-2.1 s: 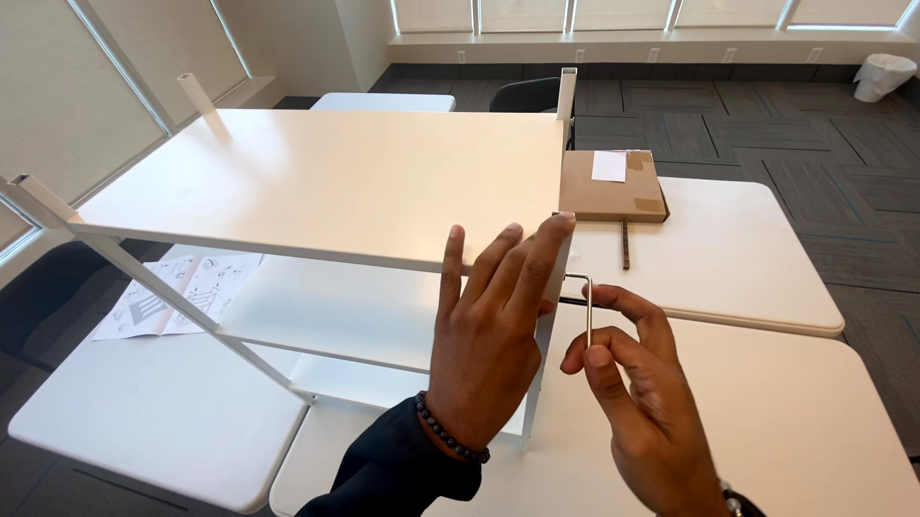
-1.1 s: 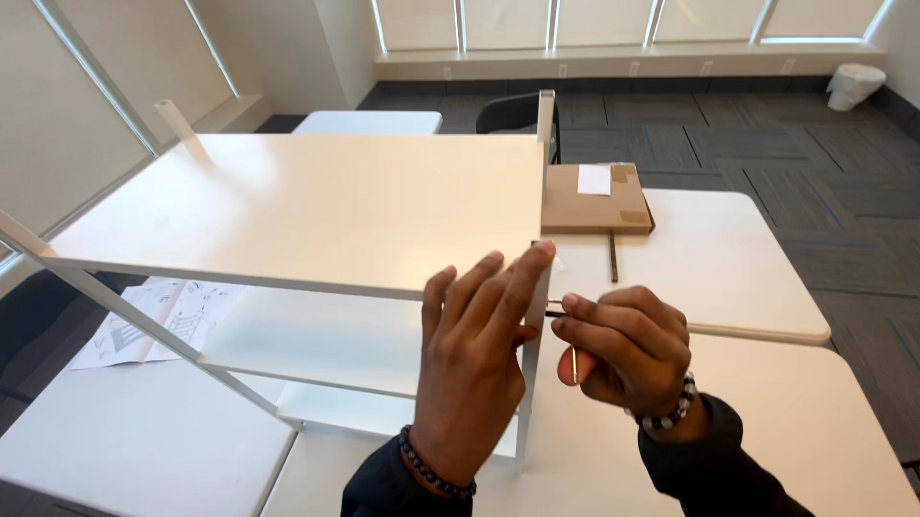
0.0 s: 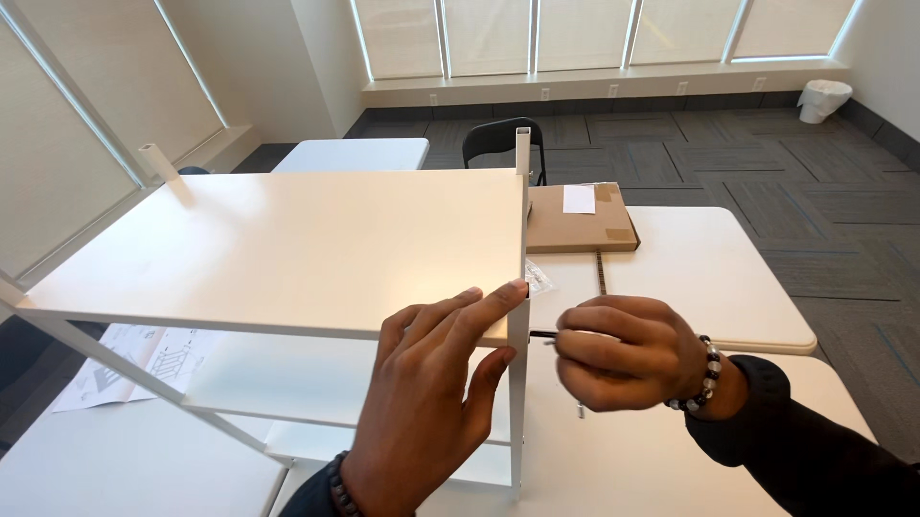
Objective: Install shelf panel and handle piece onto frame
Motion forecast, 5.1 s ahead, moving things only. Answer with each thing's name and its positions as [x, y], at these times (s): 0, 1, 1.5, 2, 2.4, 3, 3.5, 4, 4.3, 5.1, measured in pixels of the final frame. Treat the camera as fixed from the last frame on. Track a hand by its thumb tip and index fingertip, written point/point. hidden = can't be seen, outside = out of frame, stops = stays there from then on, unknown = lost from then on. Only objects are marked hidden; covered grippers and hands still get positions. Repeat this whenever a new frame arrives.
metal hex key: [578, 376] [549, 160] [538, 181] [539, 188] [538, 186] [536, 175] [533, 179] [533, 178] [531, 176] hidden
left hand: [502, 351]/[518, 287] [498, 185]/[524, 129] [500, 185]/[524, 129] [504, 184]/[524, 129] [504, 183]/[525, 129] [501, 184]/[524, 129] [504, 183]/[526, 127] [508, 184]/[528, 128] [506, 184]/[527, 128] [525, 160]/[536, 122]
right hand: [564, 350]/[576, 366] [542, 158]/[540, 157] [554, 166]/[533, 181] [593, 173]/[534, 196] [594, 175]/[532, 198] [548, 181]/[533, 162] [539, 169]/[529, 196] [535, 177]/[529, 218] [534, 183]/[528, 221] [543, 175]/[534, 220]

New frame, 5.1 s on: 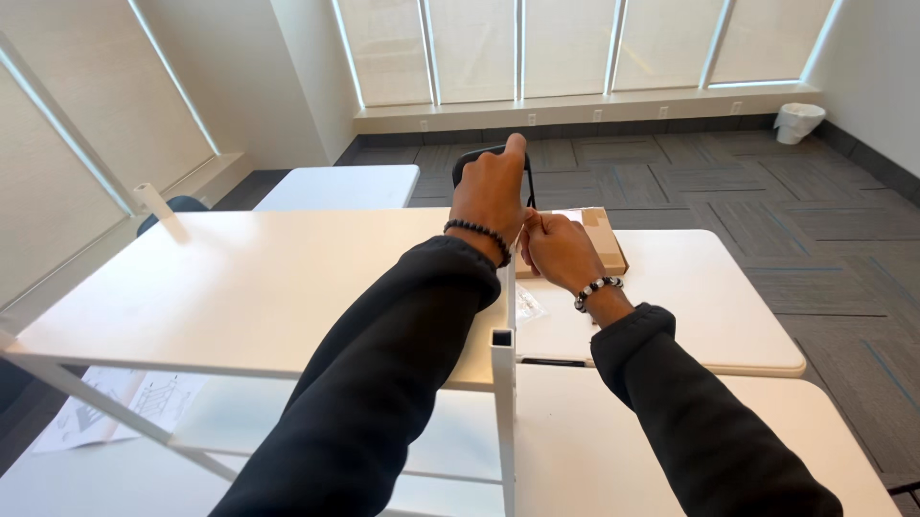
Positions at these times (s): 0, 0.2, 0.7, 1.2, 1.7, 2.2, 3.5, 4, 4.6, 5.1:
metal hex key: hidden hidden hidden [654, 207] [692, 336] outside [115, 373] [120, 389] [113, 359] [88, 329]
left hand: [511, 196]/[522, 160] [514, 194]/[522, 155] [622, 189]/[625, 144] [640, 231]/[649, 166] [696, 371]/[692, 328] outside [115, 360]/[134, 363] [118, 370]/[148, 364] [95, 348]/[135, 354] [84, 343]/[96, 304]
right hand: [530, 209]/[523, 252] [534, 216]/[531, 256] [616, 221]/[630, 244] [660, 210]/[646, 223] [690, 293]/[687, 282] outside [157, 302]/[181, 308] [168, 303]/[190, 310] [163, 302]/[181, 305] [166, 294]/[179, 298]

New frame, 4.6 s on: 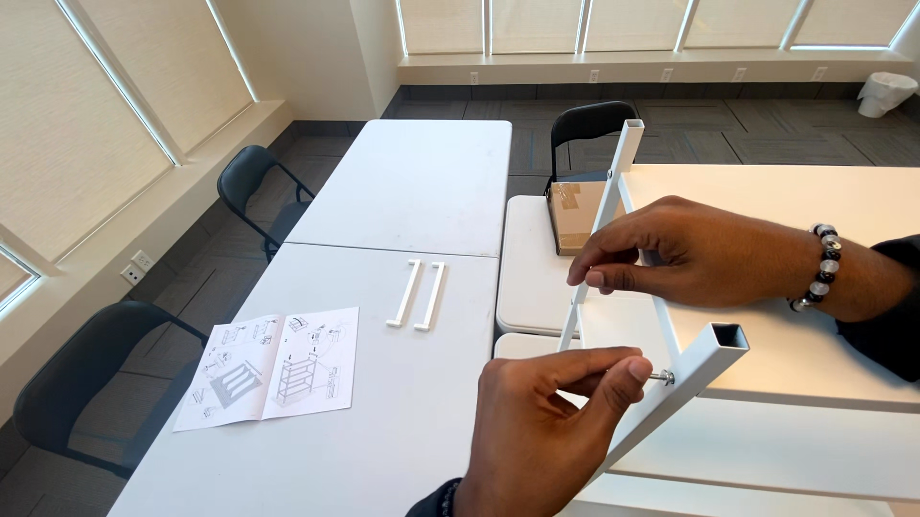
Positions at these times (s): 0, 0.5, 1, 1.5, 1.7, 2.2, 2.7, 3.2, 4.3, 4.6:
metal hex key: [647, 376] [647, 335] [623, 359] [627, 388] [626, 364] [626, 369] [649, 335] [663, 379] hidden hidden
left hand: [643, 362]/[645, 365] [647, 355]/[650, 295] [565, 336]/[611, 323] [574, 384]/[633, 408] [570, 324]/[620, 346] [559, 334]/[629, 360] [676, 359]/[684, 318] [651, 378]/[677, 404] [681, 439]/[687, 470] [673, 418]/[685, 463]
right hand: [592, 285]/[576, 287] [588, 273]/[571, 277] [588, 276]/[564, 278] [595, 238]/[579, 219] [593, 244]/[578, 223] [595, 234]/[575, 211] [601, 223]/[575, 207] [599, 232]/[575, 222] [591, 268]/[571, 262] [596, 271]/[576, 267]

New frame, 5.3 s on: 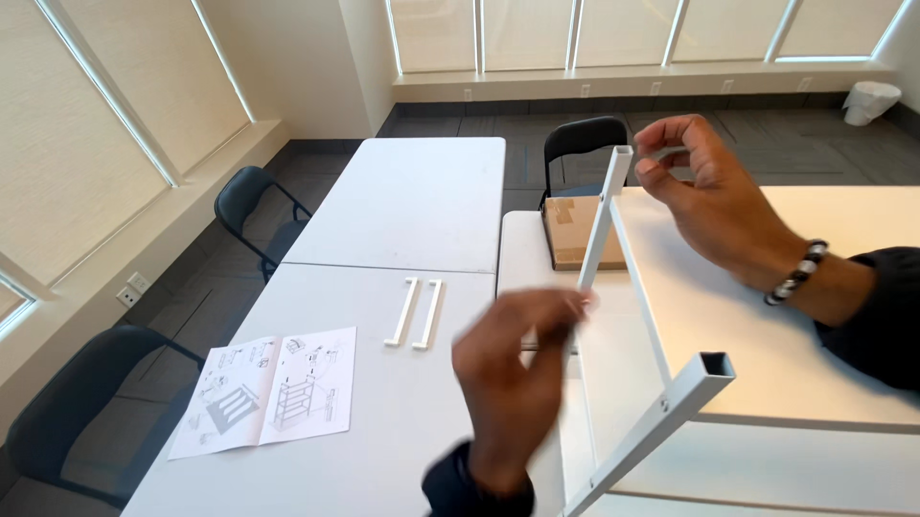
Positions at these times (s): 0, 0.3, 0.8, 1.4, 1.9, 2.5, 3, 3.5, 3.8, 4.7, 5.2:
metal hex key: [586, 299] [569, 207] [582, 182] [589, 182] [597, 180] [588, 206] [592, 189] [592, 204] [596, 198] [589, 213] [586, 221]
left hand: [581, 314]/[587, 309] [577, 199]/[571, 180] [592, 171]/[591, 158] [598, 176]/[594, 163] [600, 187]/[598, 172] [558, 181]/[595, 223] [576, 186]/[603, 190] [626, 224]/[627, 200] [582, 199]/[603, 183] [602, 222]/[580, 183] [608, 242]/[617, 240]
right hand: [640, 174]/[632, 159] [633, 163]/[626, 135] [635, 161]/[612, 144] [638, 160]/[613, 143] [640, 164]/[616, 147] [638, 176]/[616, 155] [636, 178]/[615, 152] [637, 175]/[615, 151] [637, 178]/[615, 153] stops

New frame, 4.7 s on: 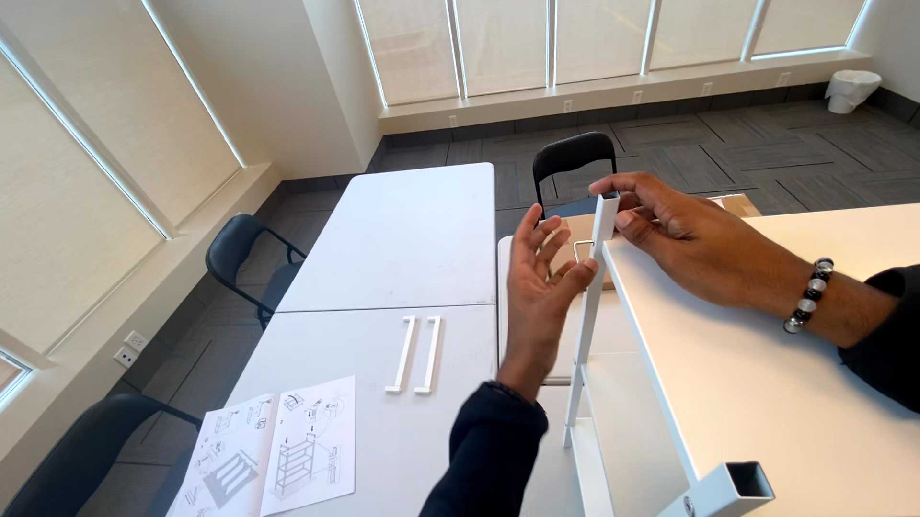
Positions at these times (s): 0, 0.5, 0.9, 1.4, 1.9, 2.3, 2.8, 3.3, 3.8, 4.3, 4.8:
metal hex key: [576, 250] [575, 255] [575, 259] [577, 265] [548, 329] [518, 432] outside outside [339, 480] stops
left hand: [590, 262]/[563, 220] [600, 278]/[610, 274] [601, 287]/[612, 263] [578, 247]/[586, 256] [550, 318]/[554, 321] [531, 445]/[524, 434] outside outside outside outside/[333, 491] outside/[338, 500]
right hand: [624, 218]/[599, 191] [621, 217]/[594, 193] [624, 220]/[596, 196] [623, 221]/[597, 191] [621, 218]/[591, 189] [648, 307]/[626, 305] outside outside [337, 499]/[341, 493] [390, 434]/[395, 438] [422, 384]/[441, 367]

